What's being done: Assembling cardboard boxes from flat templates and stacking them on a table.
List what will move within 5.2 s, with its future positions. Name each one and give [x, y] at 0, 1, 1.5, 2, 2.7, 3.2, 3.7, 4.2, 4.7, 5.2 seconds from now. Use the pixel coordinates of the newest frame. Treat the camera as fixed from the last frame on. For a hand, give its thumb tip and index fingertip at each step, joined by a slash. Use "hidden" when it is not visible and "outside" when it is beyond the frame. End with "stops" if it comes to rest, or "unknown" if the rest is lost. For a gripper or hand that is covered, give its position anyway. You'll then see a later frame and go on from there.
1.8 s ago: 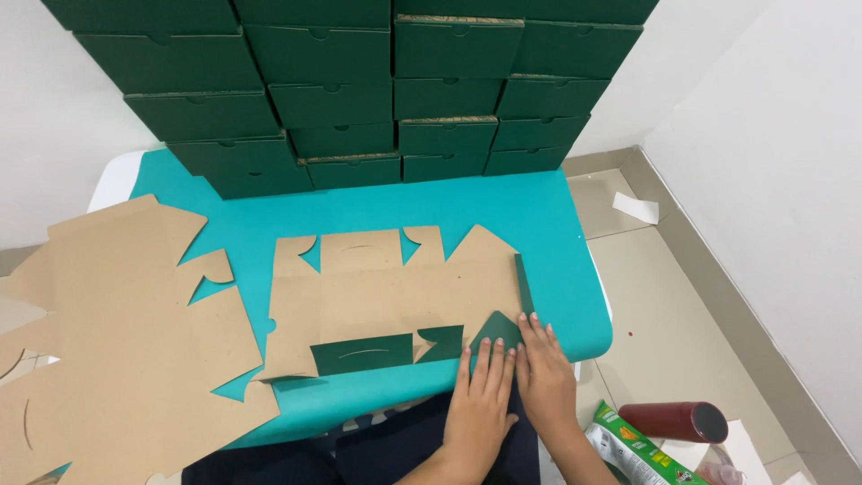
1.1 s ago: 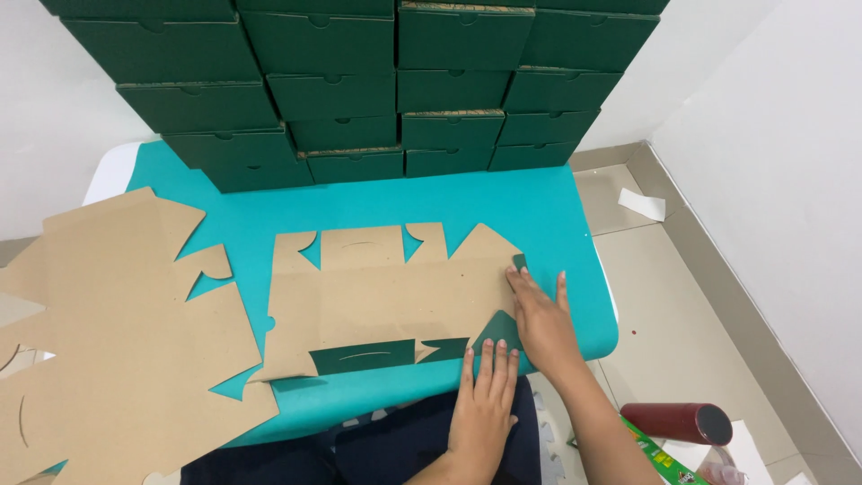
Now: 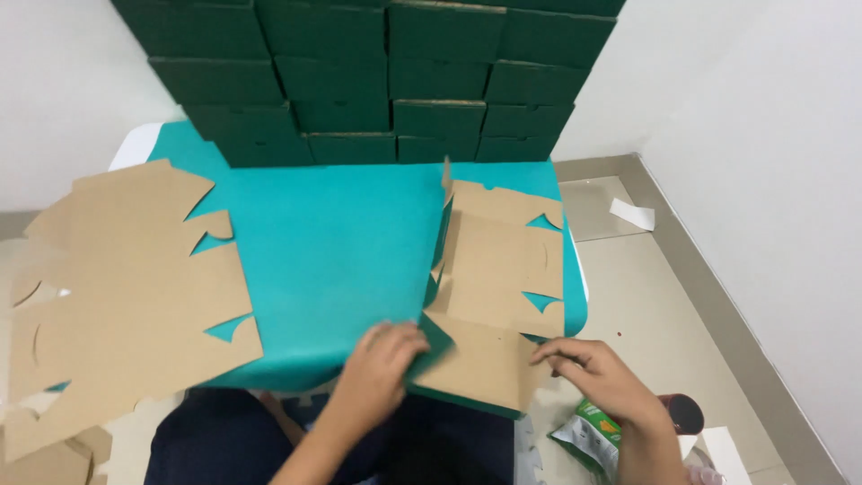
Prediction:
green and brown cardboard box template: [493, 283] [408, 266] [406, 270] [412, 272] [404, 269] [402, 268] [402, 269] [402, 269] [391, 273] [399, 272]
left hand: [394, 373]/[427, 348] [270, 270]/[279, 270] [272, 267]/[286, 269] [313, 306]/[300, 292] [301, 323]/[313, 305] [298, 318]/[299, 300] [304, 321]/[305, 318] [308, 321]/[305, 318] [294, 322]/[292, 303] [389, 364]/[371, 314]
right hand: [552, 358]/[532, 366] [329, 308]/[333, 298] [330, 305]/[331, 292] [328, 306]/[333, 295] [317, 340]/[309, 322] [309, 338]/[323, 332] [318, 340]/[316, 326] [362, 363]/[363, 314] [386, 317]/[405, 285] [378, 318]/[383, 304]

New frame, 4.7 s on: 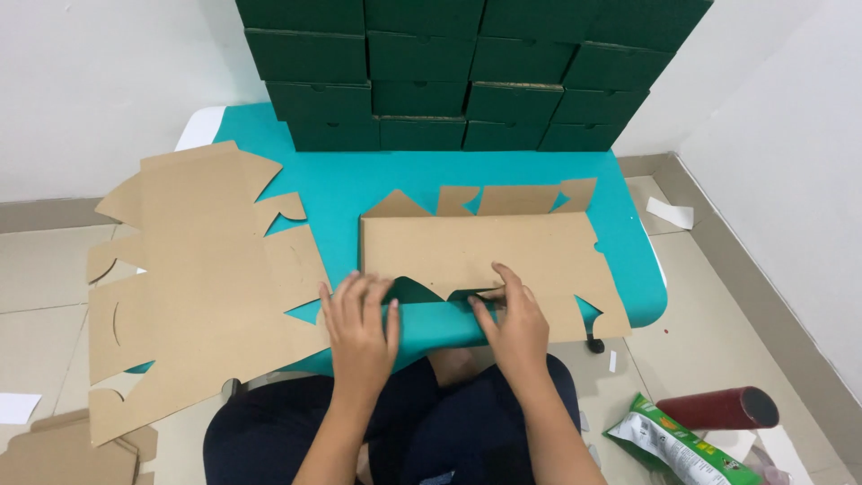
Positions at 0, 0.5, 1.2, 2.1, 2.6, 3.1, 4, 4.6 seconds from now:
left hand: [392, 300]/[390, 281] [471, 350]/[455, 298] [466, 336]/[450, 296] [478, 344]/[448, 294] [499, 365]/[472, 303] [522, 343]/[504, 288] [520, 342]/[500, 299] [524, 350]/[504, 297]
right hand: [472, 299]/[491, 267] [465, 301]/[468, 286] [466, 309]/[461, 294] [504, 270]/[527, 253] [511, 281]/[521, 259] [517, 282]/[522, 260] [602, 294]/[621, 271] [615, 289]/[614, 265]

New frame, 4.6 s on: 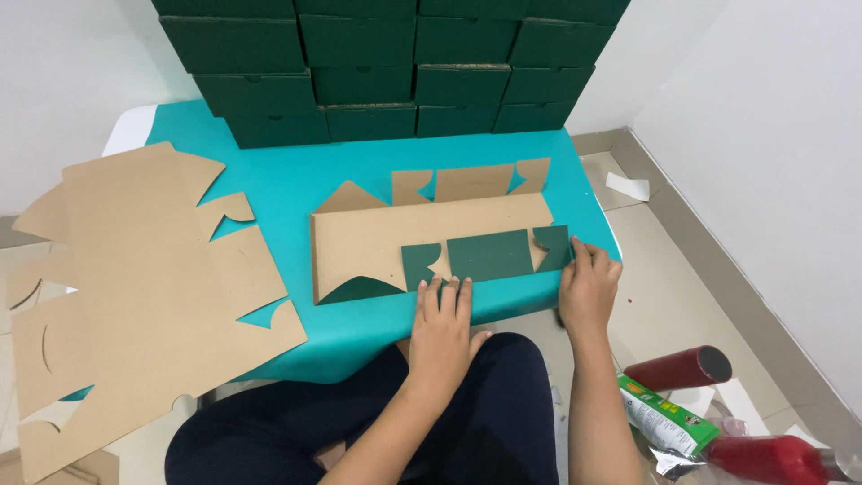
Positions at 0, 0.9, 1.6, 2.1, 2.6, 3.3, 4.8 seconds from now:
green and brown cardboard box template: [434, 238] [430, 215] [379, 161] [378, 158] [381, 158] [368, 160] [383, 150]
left hand: [490, 334]/[466, 283] [445, 265]/[452, 247] [424, 195]/[424, 178] [426, 188]/[430, 178] [423, 193]/[426, 185] [422, 188]/[428, 176] [407, 177]/[402, 161]
right hand: [576, 266]/[574, 243] [532, 239]/[527, 236] [466, 188]/[468, 189] [452, 188]/[456, 183] [462, 169]/[465, 166] [435, 184]/[434, 168] [457, 180]/[447, 172]

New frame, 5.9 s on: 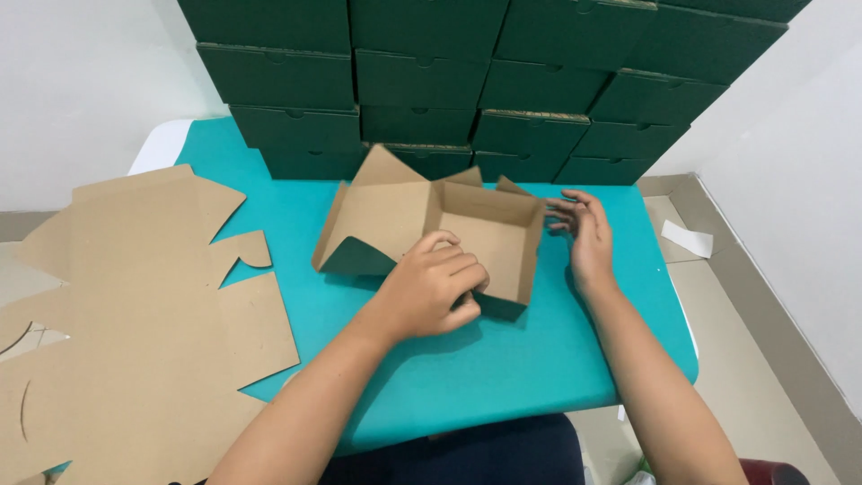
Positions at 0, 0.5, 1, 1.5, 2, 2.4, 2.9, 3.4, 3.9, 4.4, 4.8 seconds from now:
green and brown cardboard box template: [438, 229] [475, 248] [504, 262] [500, 223] [496, 226] [497, 227] [496, 229] [494, 227] [495, 227] [490, 245] [497, 263]
left hand: [472, 289]/[476, 289] [462, 275]/[464, 287] [423, 220]/[432, 203] [489, 295]/[482, 258] [462, 290]/[465, 261] [466, 290]/[471, 274] [474, 289]/[462, 283] [464, 282]/[451, 275] [480, 299]/[486, 237] [396, 191]/[402, 190] [437, 226]/[447, 203]
right hand: [580, 205]/[564, 193] [515, 253]/[508, 254] [554, 276]/[550, 258] [500, 268]/[490, 257] [502, 262]/[501, 246] [493, 273]/[494, 267] [489, 290]/[479, 275] [495, 286]/[478, 272] [484, 295]/[474, 279] [505, 312]/[516, 306] [551, 300]/[546, 310]

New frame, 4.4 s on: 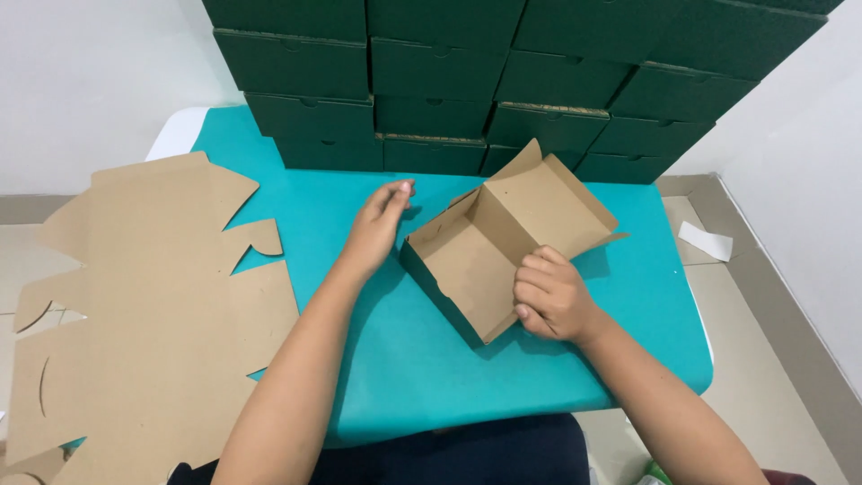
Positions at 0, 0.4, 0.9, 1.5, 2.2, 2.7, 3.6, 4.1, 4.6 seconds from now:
green and brown cardboard box template: [501, 242] [508, 261] [511, 265] [480, 248] [500, 248] [498, 249] [491, 251] [494, 252] [503, 251]
left hand: [408, 185]/[414, 184] [448, 221]/[460, 199] [451, 255]/[462, 207] [429, 212]/[414, 203] [459, 230]/[438, 214] [448, 235]/[436, 216] [423, 236]/[438, 180] [435, 231]/[443, 193] [444, 249]/[446, 196]
right hand: [514, 311]/[526, 305] [562, 301]/[556, 311] [630, 248]/[618, 229] [557, 258]/[564, 236] [540, 248]/[555, 210] [541, 251]/[554, 216] [542, 253]/[551, 222] [539, 253]/[546, 228] [559, 241]/[557, 227]

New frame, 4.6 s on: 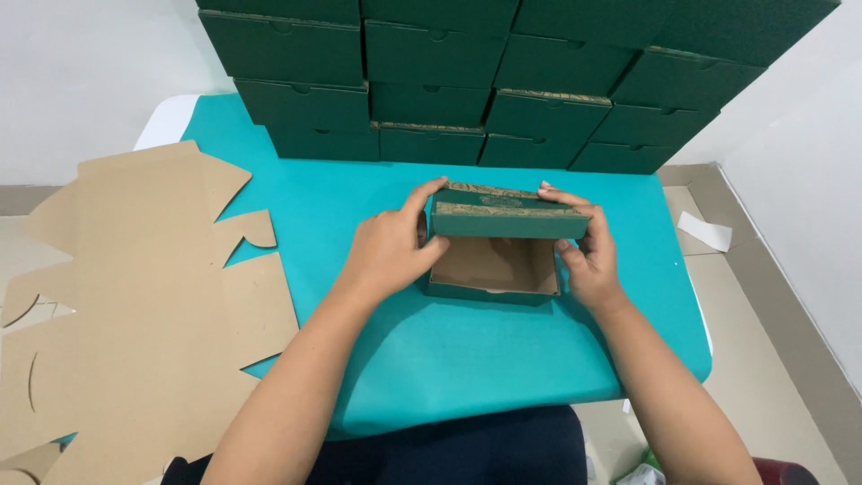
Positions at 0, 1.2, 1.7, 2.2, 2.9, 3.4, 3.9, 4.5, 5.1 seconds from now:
green and brown cardboard box template: [501, 244] [499, 240] [501, 240] [500, 240] [499, 245] [496, 245] [495, 243] [487, 232] [116, 179]
left hand: [441, 242]/[443, 187] [541, 317]/[541, 273] [541, 318]/[550, 271] [544, 321]/[549, 271] [491, 313]/[495, 237] [478, 316]/[501, 244] [482, 300]/[495, 251] [460, 294]/[440, 223] [28, 219]/[24, 176]
right hand: [558, 234]/[556, 219] [564, 240]/[561, 226] [561, 240]/[562, 227] [564, 246]/[565, 234] [537, 288]/[529, 232] [542, 281]/[518, 246] [509, 284]/[507, 258] [537, 275]/[534, 227] [196, 219]/[192, 189]

